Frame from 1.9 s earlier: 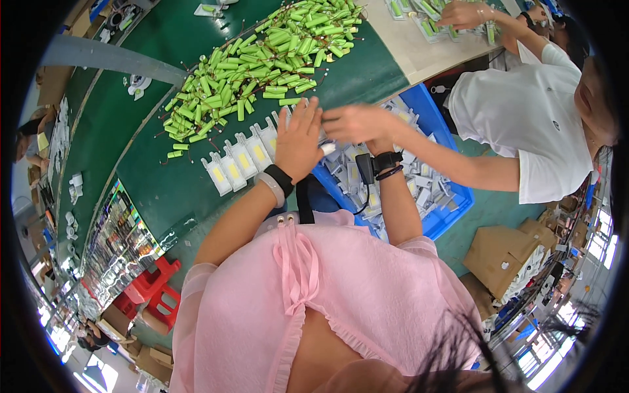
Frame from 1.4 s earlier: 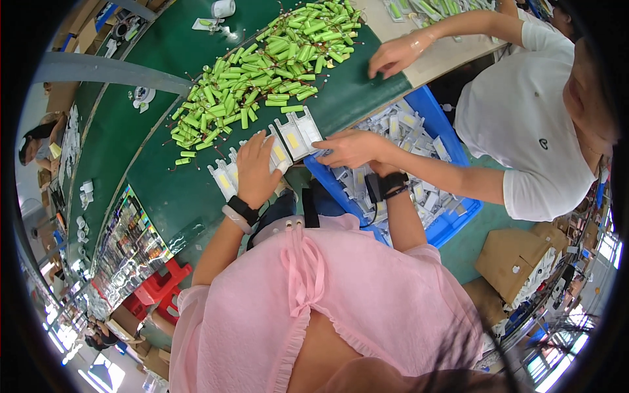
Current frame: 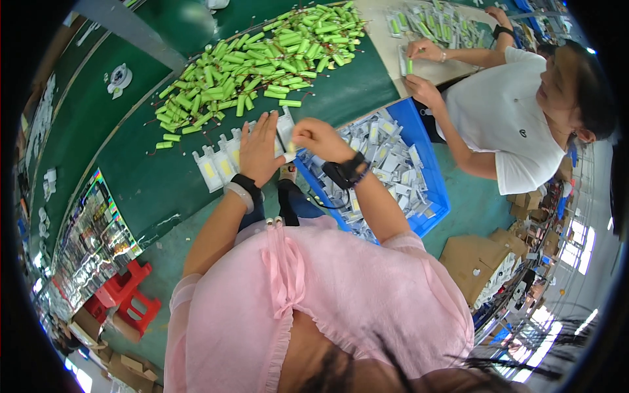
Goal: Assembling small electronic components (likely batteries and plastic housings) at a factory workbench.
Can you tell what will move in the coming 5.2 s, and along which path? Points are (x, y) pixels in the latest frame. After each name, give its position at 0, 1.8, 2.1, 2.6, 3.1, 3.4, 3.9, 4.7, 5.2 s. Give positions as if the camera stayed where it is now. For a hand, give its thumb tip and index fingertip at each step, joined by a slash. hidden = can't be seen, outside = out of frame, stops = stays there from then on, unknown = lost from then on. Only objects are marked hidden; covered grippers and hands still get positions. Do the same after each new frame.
left hand: (282, 156)/(275, 112) (260, 168)/(247, 126) unknown
right hand: (296, 138)/(297, 138) (258, 138)/(263, 137) (259, 141)/(262, 137) (269, 143)/(266, 144) (243, 147)/(246, 143) (257, 166)/(255, 159) (250, 151)/(248, 168) (234, 155)/(235, 150) (239, 159)/(240, 153)

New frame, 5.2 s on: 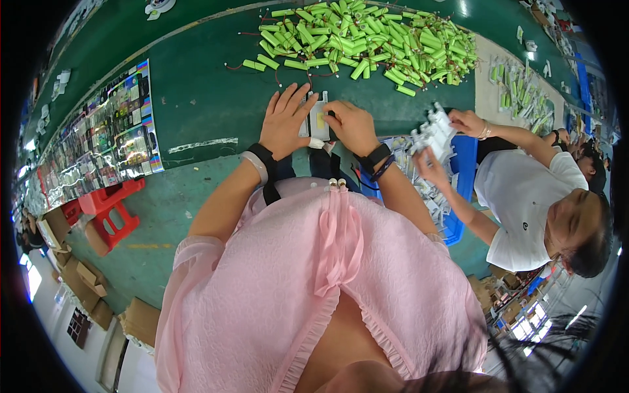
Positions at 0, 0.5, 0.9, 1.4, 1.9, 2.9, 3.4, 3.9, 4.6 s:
white plastic housing: hidden (304, 123) (326, 120) (353, 116) (352, 121) (365, 115) (394, 118) (420, 113) (442, 110)
white plastic housing: (318, 120) (320, 120) (366, 119) (376, 115) (378, 116) (382, 116) (409, 121) (433, 116) (452, 111)
left hand: (313, 139)/(318, 96) (313, 140)/(318, 96) (357, 140)/(367, 96) (343, 133)/(360, 89) (347, 134)/(358, 82) (359, 137)/(372, 92) (386, 137)/(401, 95) (409, 126)/(428, 93) (389, 153)/(379, 148)
right hand: (325, 118)/(328, 113) (332, 127)/(327, 120) (384, 130)/(377, 129) (369, 113)/(372, 116) (356, 106)/(358, 107) (321, 141)/(319, 146) (318, 106)/(313, 111) (362, 172)/(352, 168) (389, 180)/(414, 170)

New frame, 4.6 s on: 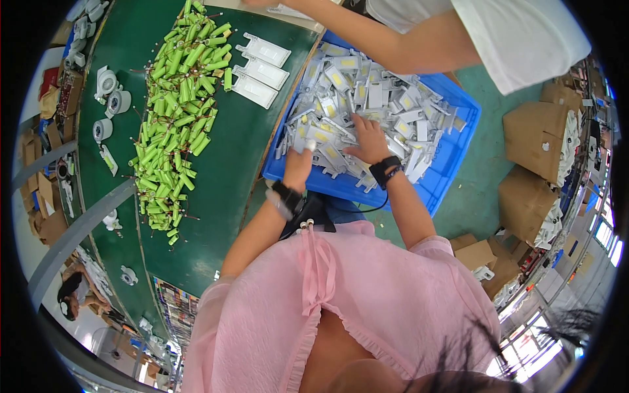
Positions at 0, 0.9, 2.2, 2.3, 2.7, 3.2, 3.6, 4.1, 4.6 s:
bunch of white plastic housings: (329, 140) (326, 138) (172, 244) (163, 265) (168, 272) stops
white plastic housing: hidden hidden hidden hidden hidden (164, 241) (221, 223) (220, 213) (220, 213)
white plastic housing: hidden hidden hidden hidden hidden (205, 286) (205, 286) (210, 283) (222, 259)
white plastic housing: hidden hidden hidden hidden hidden (204, 294) (209, 290) (205, 290) (221, 277)
left hand: (307, 146)/(303, 145) (307, 128)/(311, 139) (163, 243)/(162, 218) (154, 267)/(155, 247) (163, 275)/(163, 268) (198, 296)/(185, 292) (215, 295)/(202, 287) (217, 294)/(202, 292) (236, 274)/(218, 275)
right hand: (347, 149)/(355, 115) (326, 164)/(328, 114) (208, 257)/(146, 217) (194, 273)/(139, 237) (183, 277)/(149, 250) (167, 249)/(162, 247) (212, 220)/(207, 234) (222, 283)/(212, 287) (230, 253)/(219, 254)

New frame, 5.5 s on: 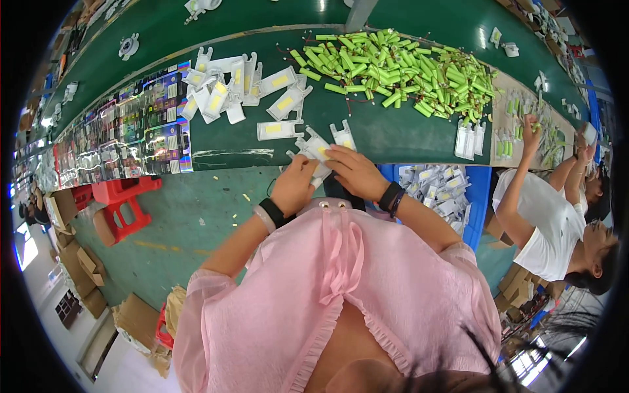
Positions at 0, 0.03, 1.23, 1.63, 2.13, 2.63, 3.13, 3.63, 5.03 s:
white plastic housing: (344, 139) (344, 139) (344, 139) (344, 139) (344, 139) (344, 139) (390, 143) (393, 151) (404, 141)
white plastic housing: (318, 147) (324, 147) (375, 136) (375, 136) (375, 136) (375, 136) (375, 136) hidden (381, 139)
white plastic housing: (314, 169) (319, 167) (356, 128) (358, 133) stops
white plastic housing: (278, 130) (278, 130) (339, 136) (340, 135) (342, 133) (342, 133) (342, 133) (342, 133) hidden
white plastic housing: hidden hidden hidden (284, 104) (280, 124) (295, 131) (328, 126) stops
white plastic housing: (287, 102) (287, 102) (286, 98) (249, 128) (267, 143) (284, 141) (307, 134) stops
left hand: (310, 184)/(316, 162) (314, 182)/(320, 160) (280, 122)/(275, 98) (242, 149)/(236, 127) (276, 170)/(254, 133) (288, 161)/(283, 123) (307, 156)/(313, 120) (381, 162)/(397, 120) (365, 154)/(376, 108)
right hand: (338, 180)/(325, 167) (341, 178)/(330, 165) (340, 158)/(335, 138) (295, 116)/(283, 102) (286, 137)/(293, 117) (305, 152)/(304, 137) (394, 147)/(396, 145) (390, 139)/(392, 136) (373, 130)/(377, 128)

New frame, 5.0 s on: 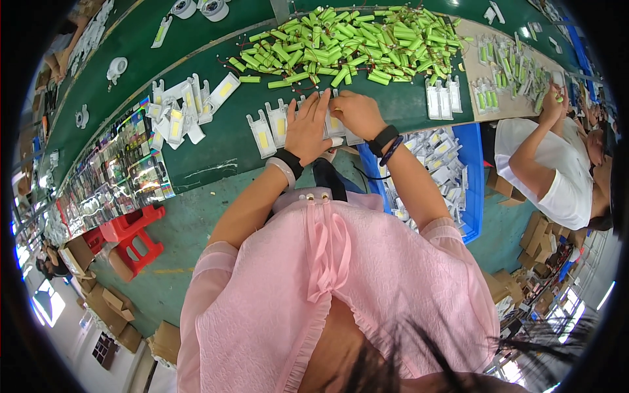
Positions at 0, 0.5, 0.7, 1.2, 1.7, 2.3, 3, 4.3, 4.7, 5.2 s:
left hand: (331, 140)/(326, 91) (326, 141)/(322, 93) (318, 140)/(310, 93) (317, 141)/(310, 91) (317, 141)/(311, 91) (298, 146)/(290, 99) (298, 146)/(292, 99) (285, 148)/(278, 108) (277, 152)/(258, 109) (274, 154)/(260, 109)
right hand: (333, 114)/(336, 111) (354, 121)/(347, 115) (339, 104)/(331, 106) (319, 116)/(318, 112) (330, 135)/(333, 133) (305, 120)/(304, 119) (304, 126)/(307, 125) (296, 146)/(298, 145) (292, 114)/(283, 126) (265, 131)/(268, 127)

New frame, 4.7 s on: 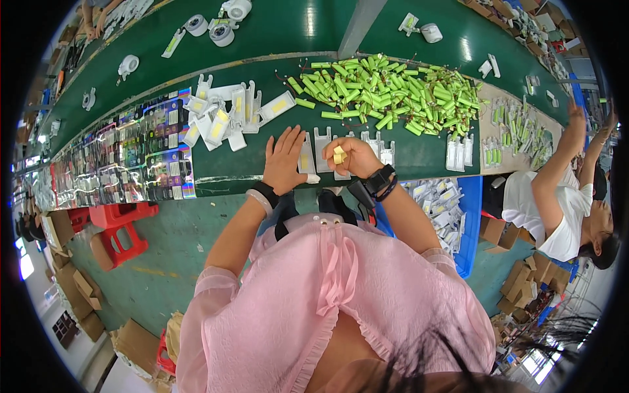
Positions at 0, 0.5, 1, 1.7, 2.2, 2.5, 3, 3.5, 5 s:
white plastic housing: (386, 155) (386, 155) (386, 155) (386, 155) (386, 155) (386, 155) (386, 155) (395, 163) (457, 158)
white plastic housing: (372, 146) (372, 146) (372, 146) (372, 146) (372, 146) (372, 146) (372, 146) (382, 156) (448, 151)
white plastic housing: (357, 153) (357, 153) (357, 153) (357, 153) (357, 153) (357, 153) (357, 153) (367, 154) (439, 152)
white plastic housing: (342, 156) (342, 156) (342, 156) (342, 156) (342, 156) (342, 156) (342, 156) (351, 158) (430, 155)
white plastic housing: (322, 150) (322, 150) (322, 150) (322, 150) (322, 150) (322, 150) (322, 150) (333, 151) (418, 152)
white plastic housing: (306, 155) (305, 164) (305, 157) (308, 159) (308, 159) (308, 159) (308, 159) (319, 157) (409, 156)
left hand: (310, 176)/(303, 132) (306, 177)/(304, 132) (306, 177)/(299, 127) (309, 185)/(307, 133) (297, 187)/(300, 138) (295, 185)/(300, 139) (292, 180)/(302, 139) (308, 178)/(315, 139) (396, 172)/(403, 139)
right hand: (338, 144)/(327, 153) (304, 154)/(307, 151) (313, 176)/(314, 173) (342, 173)/(341, 172) (343, 166)/(342, 164) (344, 161)/(342, 158) (357, 204)/(351, 198) (341, 172)/(359, 148) (433, 159)/(442, 146)

